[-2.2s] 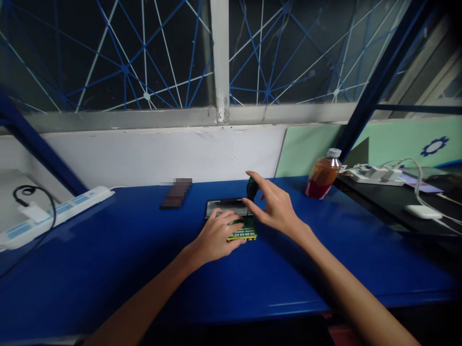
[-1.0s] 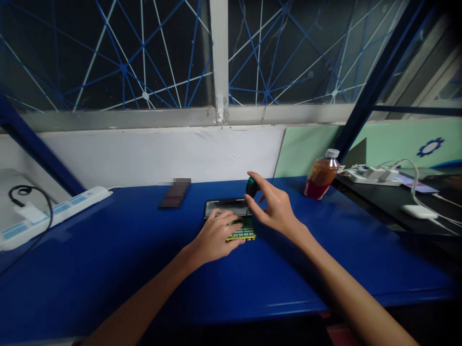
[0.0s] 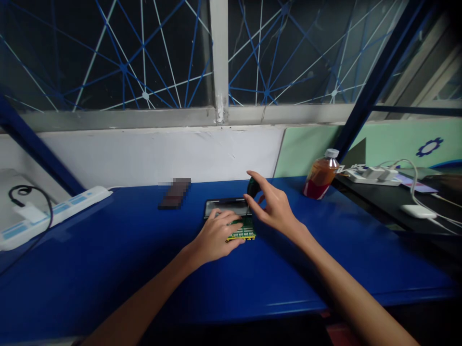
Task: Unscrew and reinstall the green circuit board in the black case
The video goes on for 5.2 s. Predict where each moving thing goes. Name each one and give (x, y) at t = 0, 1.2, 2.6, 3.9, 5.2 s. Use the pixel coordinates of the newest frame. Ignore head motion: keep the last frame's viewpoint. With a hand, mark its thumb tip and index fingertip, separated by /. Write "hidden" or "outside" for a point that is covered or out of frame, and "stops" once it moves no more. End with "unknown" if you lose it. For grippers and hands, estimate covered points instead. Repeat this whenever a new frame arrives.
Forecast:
green and black screwdriver: (253, 189) (252, 189) (249, 190) (277, 180) (267, 183)
left hand: (244, 240)/(246, 229) (243, 240)/(246, 228) (244, 239)/(245, 230) (243, 240)/(248, 230) (244, 224)/(246, 230)
right hand: (251, 197)/(249, 174) (250, 197)/(250, 173) (247, 199)/(245, 176) (272, 185)/(274, 170) (260, 184)/(268, 165)

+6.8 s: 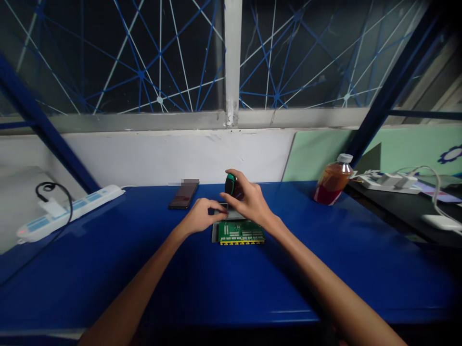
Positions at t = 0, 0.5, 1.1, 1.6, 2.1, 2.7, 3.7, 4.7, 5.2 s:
right hand: (226, 195)/(226, 173) (224, 198)/(224, 176) (229, 203)/(224, 174) (225, 203)/(225, 177) (227, 203)/(226, 179) (228, 203)/(226, 180) (227, 204)/(223, 182) stops

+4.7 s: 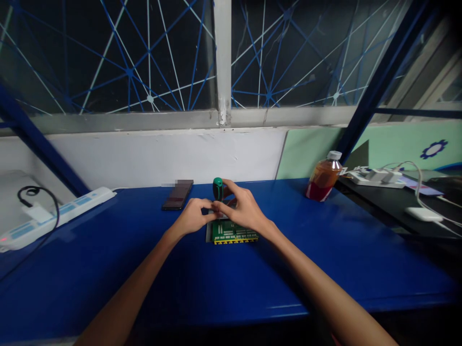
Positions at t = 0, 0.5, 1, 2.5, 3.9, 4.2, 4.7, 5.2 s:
right hand: (219, 204)/(217, 182) (218, 205)/(216, 183) (219, 206)/(216, 184) (217, 206)/(217, 182) (217, 207)/(216, 185) (218, 206)/(216, 185) (216, 206)/(215, 192) (216, 207)/(214, 188)

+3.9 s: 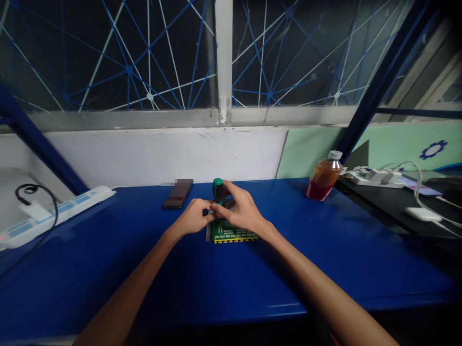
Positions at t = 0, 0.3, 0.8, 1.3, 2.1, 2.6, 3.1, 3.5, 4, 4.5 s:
green and black screwdriver: (218, 191) (218, 192) (218, 191) (216, 192) (213, 194) (227, 184) (269, 198) (267, 201) (263, 197) (263, 197)
left hand: (220, 215)/(223, 217) (222, 215)/(225, 215) (219, 214)/(221, 218) (219, 213)/(223, 215) (221, 214)/(220, 222) (221, 213)/(223, 210) (209, 206)/(213, 206) (208, 216)/(208, 216) stops
right hand: (217, 206)/(216, 184) (218, 205)/(216, 184) (216, 206)/(215, 191) (216, 206)/(214, 187) (217, 207)/(218, 198) (222, 195)/(225, 189) (271, 198)/(270, 187) (267, 206)/(265, 193) (269, 205)/(267, 192) (257, 218)/(260, 211)

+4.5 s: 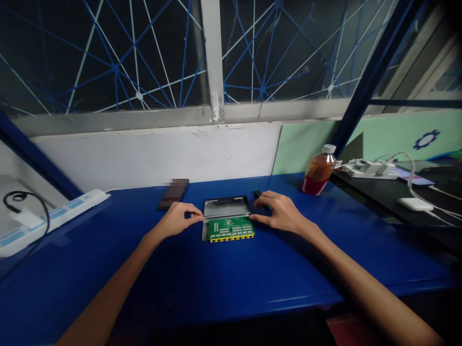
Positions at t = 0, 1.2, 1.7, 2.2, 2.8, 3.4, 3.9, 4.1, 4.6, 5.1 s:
left hand: (202, 217)/(203, 219) (205, 218)/(209, 212) (206, 218)/(210, 218) stops
right hand: (253, 215)/(256, 208) (254, 210)/(248, 209) (260, 206)/(256, 203) (255, 209)/(250, 207) (257, 209)/(251, 208) (257, 210)/(252, 209) (255, 209)/(250, 209) (256, 209)/(252, 209) (254, 210)/(249, 209) (258, 207)/(254, 207)

